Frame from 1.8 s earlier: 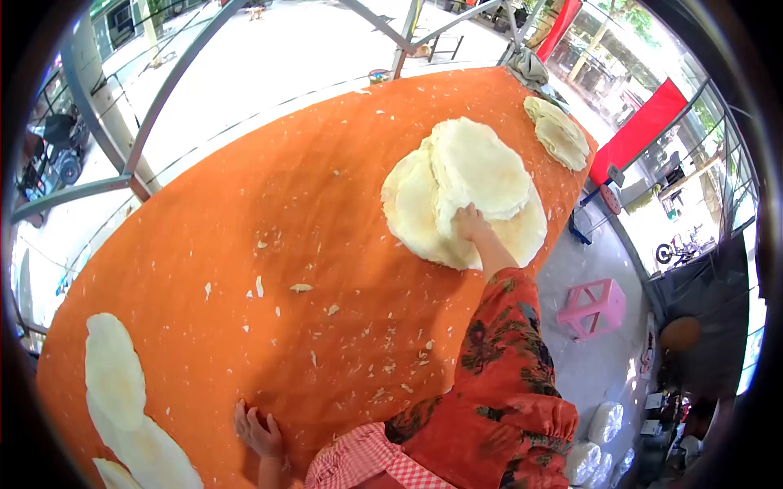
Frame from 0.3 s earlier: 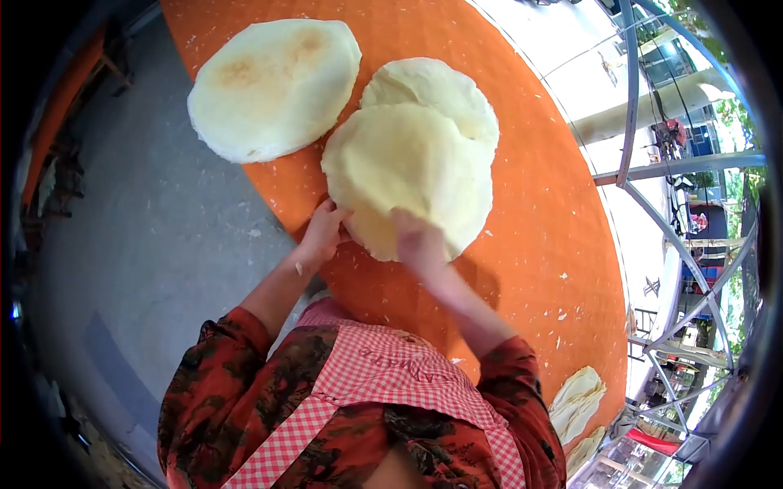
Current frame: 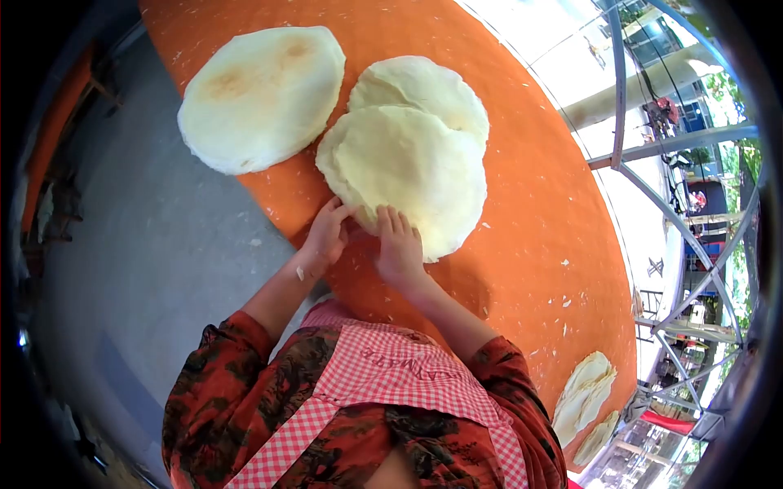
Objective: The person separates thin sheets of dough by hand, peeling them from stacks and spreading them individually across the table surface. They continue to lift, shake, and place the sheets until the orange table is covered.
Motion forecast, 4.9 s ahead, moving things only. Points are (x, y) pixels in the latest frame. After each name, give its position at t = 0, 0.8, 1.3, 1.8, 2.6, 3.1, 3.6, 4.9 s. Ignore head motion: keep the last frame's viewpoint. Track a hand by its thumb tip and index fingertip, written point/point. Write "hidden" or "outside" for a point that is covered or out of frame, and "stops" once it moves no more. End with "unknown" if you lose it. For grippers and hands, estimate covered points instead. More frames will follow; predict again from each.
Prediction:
bunch of pale dough sheets: (401, 181) (420, 114) (493, 145) (574, 351) outside outside outside (605, 432)
round pale dough sheets: (422, 89) (409, 100) (400, 108) (378, 195) (591, 361) (583, 376) (593, 398) (601, 405)
left hand: (354, 203)/(358, 193) (375, 143)/(374, 144) (393, 137)/(384, 130) (394, 269)/(395, 244) (630, 416)/(632, 413) (624, 391)/(629, 393) (584, 434)/(588, 431) (575, 434)/(577, 429)
right hand: (382, 238)/(386, 215) (437, 159)/(428, 146) (544, 194)/(539, 176) (565, 370)/(568, 361) outside outside outside (575, 444)/(588, 431)

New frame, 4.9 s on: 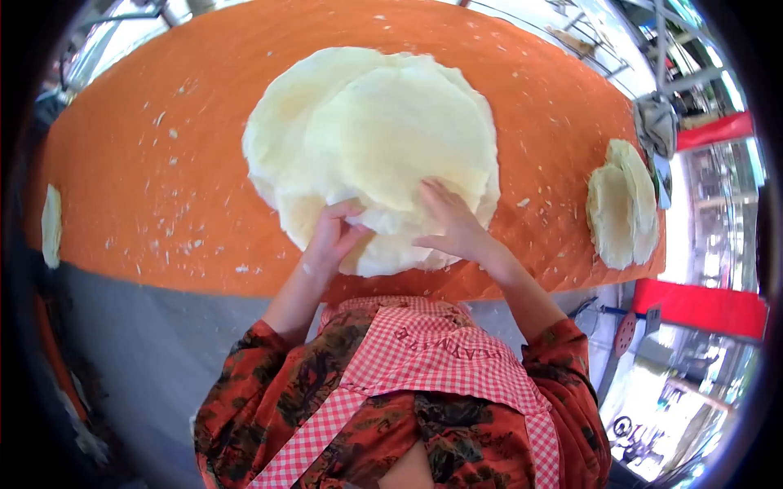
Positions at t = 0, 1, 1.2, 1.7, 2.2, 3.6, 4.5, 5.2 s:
loose pile of dough sheets: (371, 171) (371, 171) (371, 171) (371, 171) (386, 160) (366, 141) (406, 153) (670, 212)
pale dough sheet: hidden (679, 140) (631, 178) (625, 187) (625, 187) (625, 187) (625, 187) hidden
left hand: (355, 215)/(360, 203) (341, 269)/(326, 260) (367, 277)/(353, 271) (372, 244)/(353, 235) (357, 214)/(343, 200) (372, 145)/(354, 136) (435, 141)/(420, 114) (684, 198)/(681, 178)
right hand: (418, 239)/(423, 185) (698, 192)/(699, 181) (635, 227)/(637, 213) (530, 184)/(521, 189) (498, 162)/(483, 165) (443, 129)/(416, 132) (465, 204)/(448, 210) (667, 240)/(657, 232)

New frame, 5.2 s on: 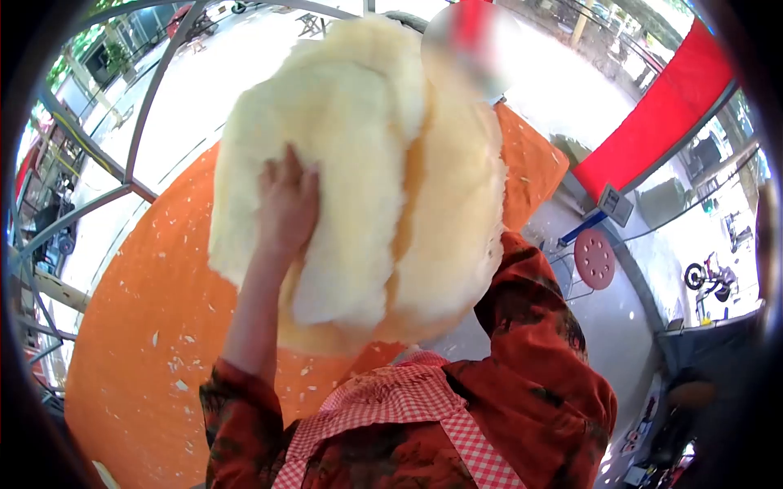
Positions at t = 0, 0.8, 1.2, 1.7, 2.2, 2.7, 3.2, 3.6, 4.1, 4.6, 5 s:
loose pile of dough sheets: (361, 189) (375, 209) (293, 258) stops
left hand: (311, 168)/(288, 149) (386, 312)/(379, 283) (315, 476)/(306, 477) outside outside outside outside outside unknown
right hand: (467, 181)/(444, 188) (393, 179)/(398, 149) (305, 228)/(296, 206) (196, 457)/(183, 451) (206, 470)/(193, 466) (147, 475)/(145, 471) outside outside/(135, 488) unknown

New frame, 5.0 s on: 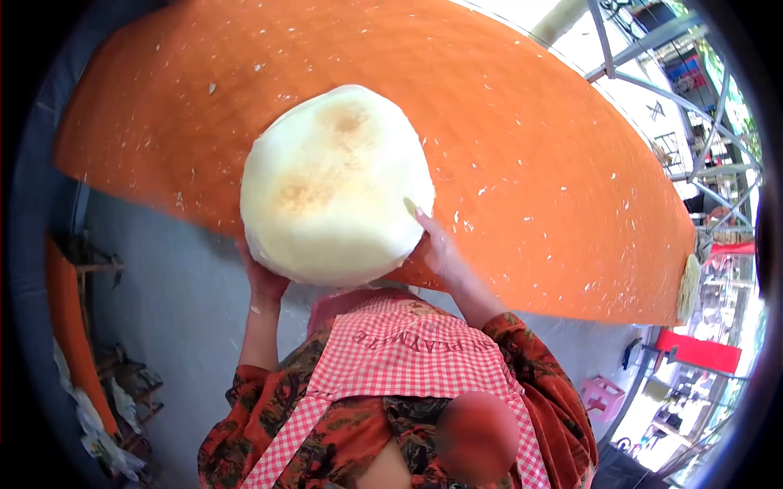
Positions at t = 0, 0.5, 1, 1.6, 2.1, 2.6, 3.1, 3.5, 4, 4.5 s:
thick stack of browned dough sheets: (336, 186) (354, 180) (448, 218) (600, 279) (637, 270) (657, 282) (655, 284) stops
right hand: (416, 210)/(408, 204) (421, 209)/(405, 197) (506, 249)/(494, 225) (624, 314)/(623, 298) (657, 297)/(655, 287) (663, 302)/(661, 298) (658, 321)/(664, 309) (654, 310)/(655, 298) (659, 309)/(658, 301) (653, 310)/(654, 305)

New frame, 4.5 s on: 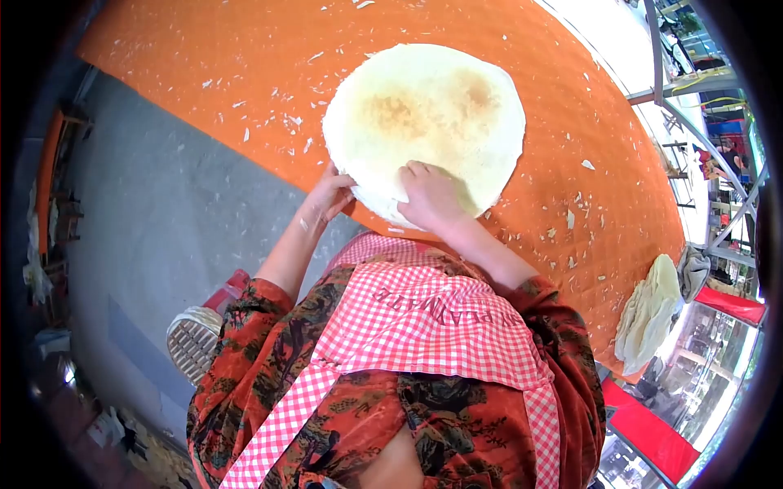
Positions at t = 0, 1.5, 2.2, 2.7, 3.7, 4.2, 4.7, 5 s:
thick stack of browned dough sheets: (423, 134) (420, 135) (385, 129) (375, 124) (394, 123) (308, 88) (204, 62) (204, 62)
thin round dough sheet: hidden hidden hidden hidden (507, 36) (486, 25) stops
left hand: (360, 180)/(356, 150) (367, 174)/(364, 150) (302, 147)/(326, 135) (299, 159)/(324, 149) (335, 170)/(330, 150) (235, 98)/(250, 82) (161, 87)/(178, 82) (156, 88)/(177, 82)
right hand: (407, 195)/(406, 178) (405, 188)/(401, 165) (608, 246)/(624, 246) (357, 208)/(358, 164) (553, 63)/(573, 53) (358, 138)/(378, 141) (208, 96)/(233, 61) (177, 126)/(173, 89)

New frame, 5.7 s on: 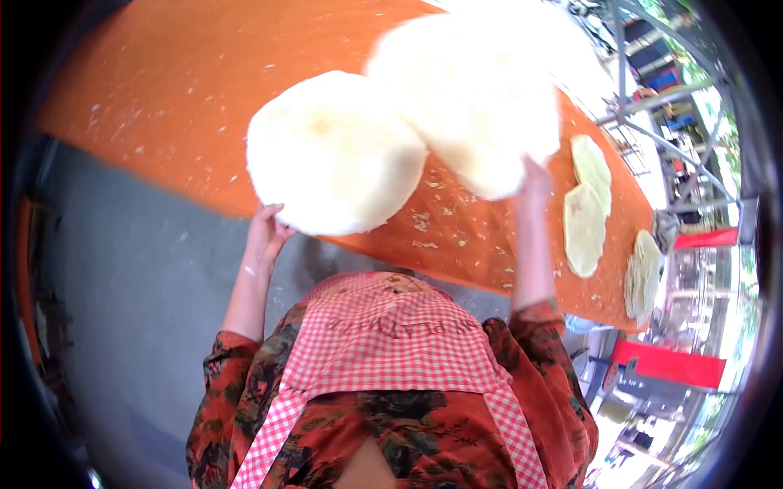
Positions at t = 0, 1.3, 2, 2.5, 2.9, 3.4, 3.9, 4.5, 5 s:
thick stack of browned dough sheets: (335, 153) (336, 148) (279, 126) (170, 116) (175, 117) (170, 116) (174, 116) (192, 126) (172, 115)
thin round dough sheet: (465, 101) (508, 176) stops
thin round dough sheet: hidden (397, 48) (421, 52) stops
thin round dough sheet: hidden hidden hidden hidden (168, 109) (162, 108) (164, 104) (192, 44) (256, 91)
left hand: (288, 207)/(282, 186) (291, 196)/(274, 184) (212, 150)/(219, 143) (128, 139)/(154, 133) (139, 162)/(152, 144) (137, 151)/(154, 139) (142, 149)/(158, 139) (158, 158)/(161, 143) (145, 151)/(158, 146)
right hand: (524, 156)/(525, 149) (464, 5)/outside (324, 171)/(341, 165) (159, 163)/(166, 130) (171, 160)/(176, 140) (157, 162)/(169, 140) (159, 153)/(170, 140) (236, 57)/(239, 60) (188, 166)/(197, 141)

